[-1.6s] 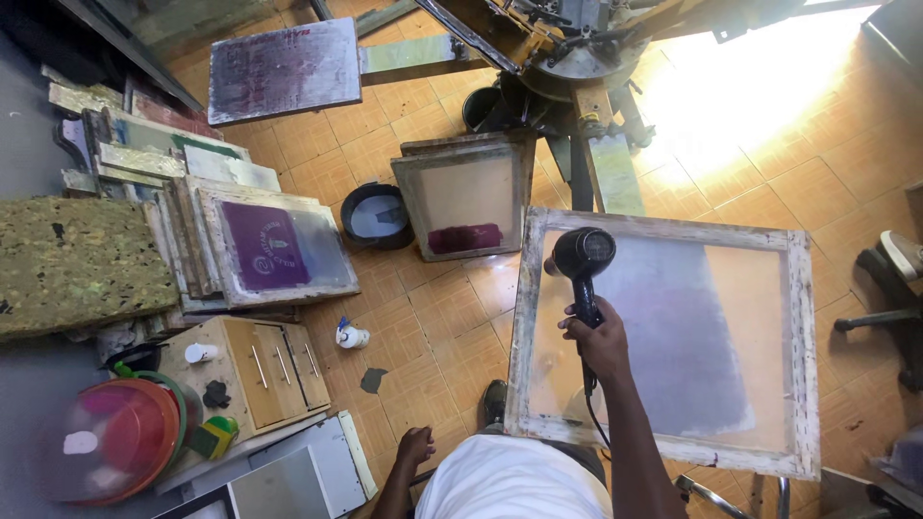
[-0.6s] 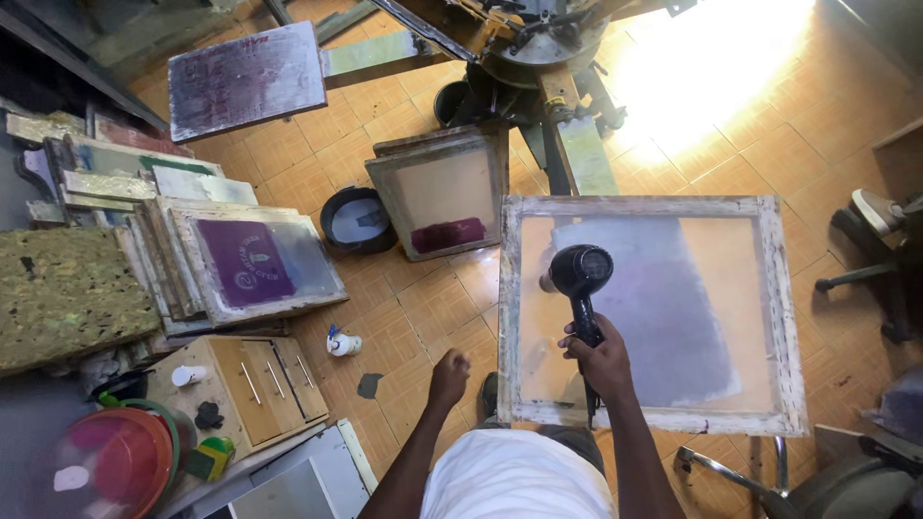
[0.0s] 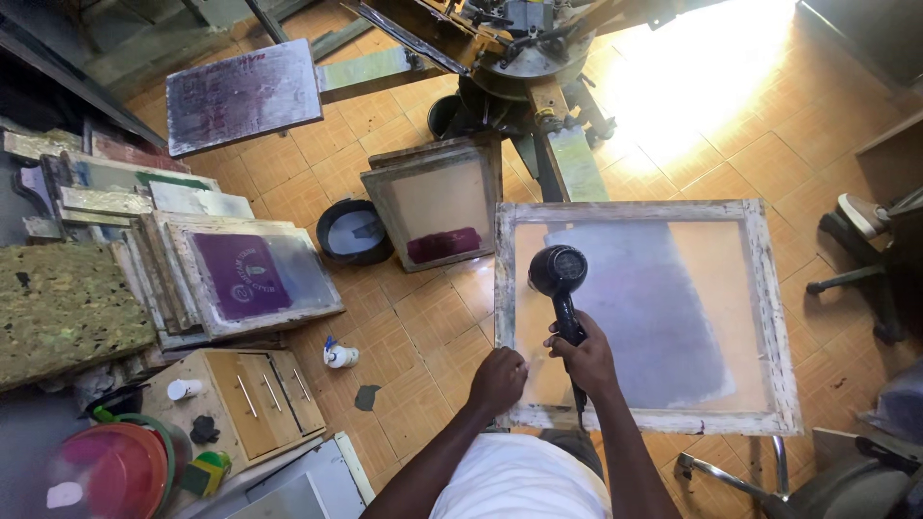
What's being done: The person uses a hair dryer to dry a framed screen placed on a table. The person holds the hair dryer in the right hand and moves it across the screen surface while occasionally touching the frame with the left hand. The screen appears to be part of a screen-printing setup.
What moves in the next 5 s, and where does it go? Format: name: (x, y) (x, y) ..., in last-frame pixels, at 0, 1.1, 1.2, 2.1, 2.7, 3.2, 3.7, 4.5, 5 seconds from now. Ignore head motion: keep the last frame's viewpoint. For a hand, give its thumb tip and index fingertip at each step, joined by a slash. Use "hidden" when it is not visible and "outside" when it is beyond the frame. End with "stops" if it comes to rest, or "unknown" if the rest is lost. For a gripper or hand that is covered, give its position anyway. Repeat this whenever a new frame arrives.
black hair dryer: (558, 280) (559, 284) (560, 285) (566, 282) (597, 283) (621, 282) (564, 264) (544, 250) (553, 258)
left hand: (527, 364)/(520, 369) (550, 394)/(544, 355) (550, 394)/(544, 354) (547, 395)/(543, 356) (545, 393)/(543, 355) (548, 386)/(545, 373) (546, 387)/(548, 380) (543, 390)/(546, 382) (524, 376)/(521, 356)
right hand: (553, 342)/(558, 315) (549, 343)/(550, 332) (548, 345)/(551, 334) (557, 340)/(558, 326) (573, 341)/(581, 330) (593, 341)/(604, 323) (556, 325)/(560, 302) (539, 308)/(540, 297) (547, 320)/(552, 298)

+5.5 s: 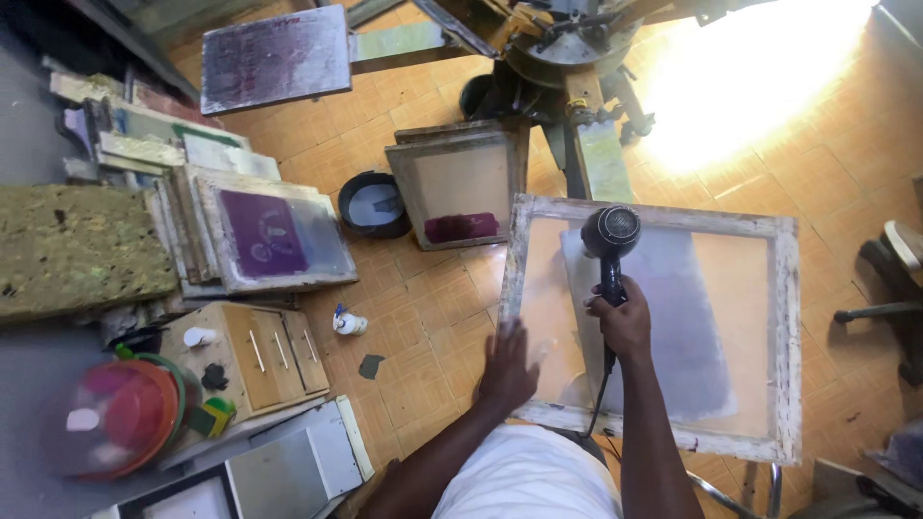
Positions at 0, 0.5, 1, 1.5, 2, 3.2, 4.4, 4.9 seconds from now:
black hair dryer: (610, 241) (579, 254) (618, 257) (603, 261) (602, 347) (716, 366) (721, 313) (668, 273)
left hand: (538, 364)/(524, 330) (570, 344)/(554, 309) (581, 343)/(552, 306) (593, 349)/(573, 304) (540, 389)/(538, 350) (593, 388)/(579, 340) (623, 369)/(599, 326) (614, 375)/(586, 337)
right hand: (590, 301)/(600, 287) (569, 318)/(575, 295) (602, 317)/(607, 299) (590, 322)/(595, 302) (596, 415)/(598, 400) (688, 415)/(692, 422) (711, 369)/(714, 369) (664, 329)/(664, 323)

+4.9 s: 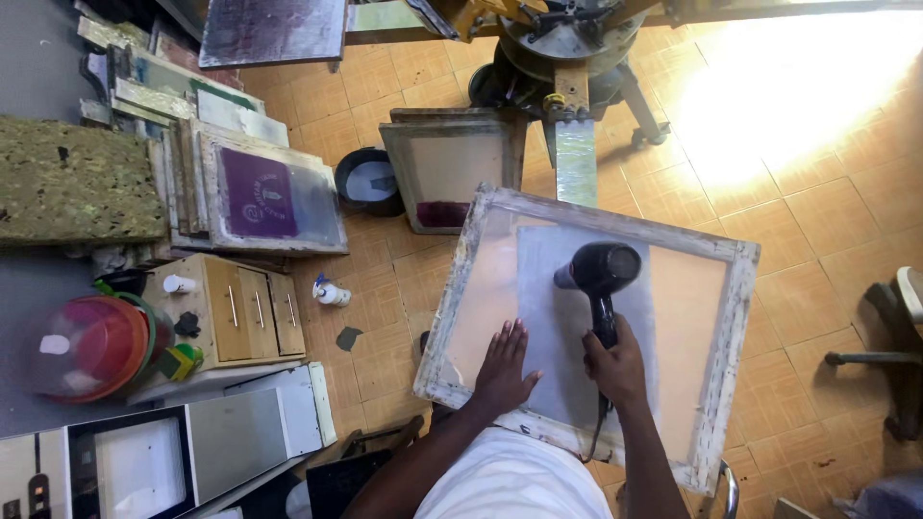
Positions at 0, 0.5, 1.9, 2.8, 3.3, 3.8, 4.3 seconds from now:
black hair dryer: (601, 277) (605, 227) (587, 215) (601, 273) (661, 233) (638, 229) (636, 287)
left hand: (543, 373)/(525, 332) (524, 377)/(518, 341) (518, 375)/(515, 344) (516, 362)/(499, 324) stops
right hand: (587, 332)/(591, 327) (588, 282)/(602, 274) (570, 266)/(579, 265) (586, 328)/(599, 332) (636, 287)/(645, 282) (617, 283)/(624, 279) (615, 342)/(622, 339)

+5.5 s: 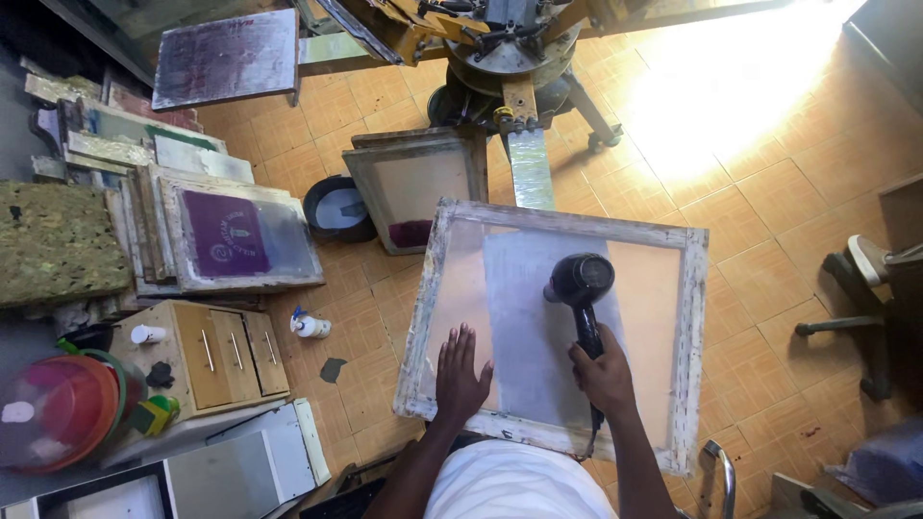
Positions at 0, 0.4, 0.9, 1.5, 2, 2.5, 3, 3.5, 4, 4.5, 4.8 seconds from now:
black hair dryer: (580, 288) (619, 319) (654, 329) (714, 278) (698, 276) (711, 309) (699, 307) (720, 284) (665, 250) (572, 233) (513, 223)
left hand: (492, 361)/(473, 332) (522, 357)/(499, 323) (549, 358)/(535, 318) (546, 357)/(531, 322) (533, 365)/(518, 330) (529, 367)/(515, 333) (527, 367)/(514, 334) (525, 369)/(512, 337) (522, 373)/(509, 339) (518, 383)/(507, 351) (517, 399)/(507, 362)
right hand: (570, 346)/(575, 338) (599, 375)/(609, 377) (630, 384)/(637, 382) (679, 329)/(688, 325) (664, 324)/(672, 326) (676, 358)/(682, 360) (664, 359)/(672, 360) (683, 336)/(694, 331) (637, 300)/(646, 298) (562, 290)/(569, 279) (509, 276)/(520, 275)

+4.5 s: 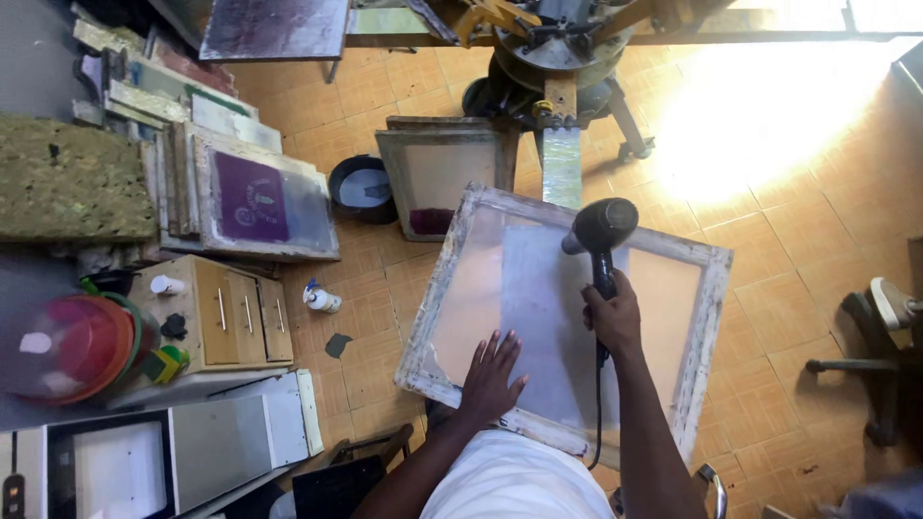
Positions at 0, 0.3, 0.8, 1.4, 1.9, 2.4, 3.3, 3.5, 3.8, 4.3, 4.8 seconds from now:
black hair dryer: (603, 234) (546, 216) (496, 215) (473, 304) (522, 330) (610, 343) (729, 423) (728, 436) (676, 425) (684, 387) (742, 292)
left hand: (528, 377)/(520, 344) (525, 392)/(520, 355) (517, 396)/(511, 356) (481, 395)/(466, 358) (474, 383)/(447, 347) (530, 372)/(516, 331) (543, 370)/(520, 330) (549, 385)/(529, 343) (566, 413)/(558, 365) (559, 408)/(548, 362) (549, 402)/(541, 359)
right hand: (586, 288)/(594, 279) (536, 268)/(546, 269) (495, 268)/(507, 269) (480, 361)/(489, 354) (525, 393)/(530, 379) (590, 402)/(596, 392) (681, 470)/(690, 476) (690, 488)/(702, 501) (649, 484)/(654, 485) (655, 441)/(662, 447) (697, 333)/(707, 336)

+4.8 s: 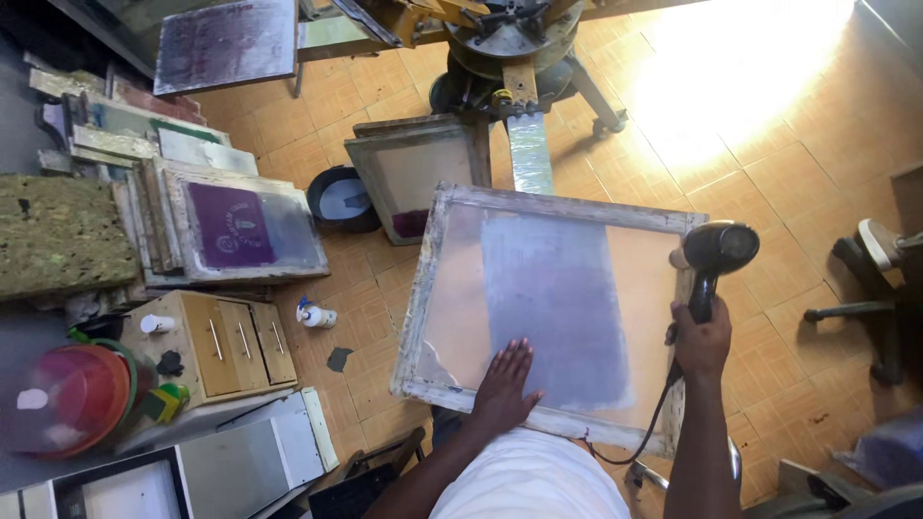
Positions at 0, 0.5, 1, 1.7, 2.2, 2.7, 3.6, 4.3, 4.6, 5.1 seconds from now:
black hair dryer: (715, 257) (637, 219) (553, 193) (470, 225) (475, 288) (541, 301) (670, 342) (720, 278) (701, 236) (581, 216)
left hand: (543, 391)/(531, 348) (533, 394)/(528, 352) (534, 406)/(532, 363) (532, 406)/(532, 367) (520, 391)/(513, 361) (505, 372)/(477, 338) (474, 333)/(443, 306) (494, 375)/(463, 340) (486, 387)/(452, 352) (470, 391)/(433, 362)
right hand: (676, 303)/(687, 306) (611, 269)/(625, 263) (541, 247)/(555, 248) (471, 279)/(480, 272) (480, 347)/(489, 339) (534, 367)/(543, 358) (640, 391)/(650, 388) (682, 325)/(694, 331) (666, 280)/(681, 284) (565, 268)/(583, 272)

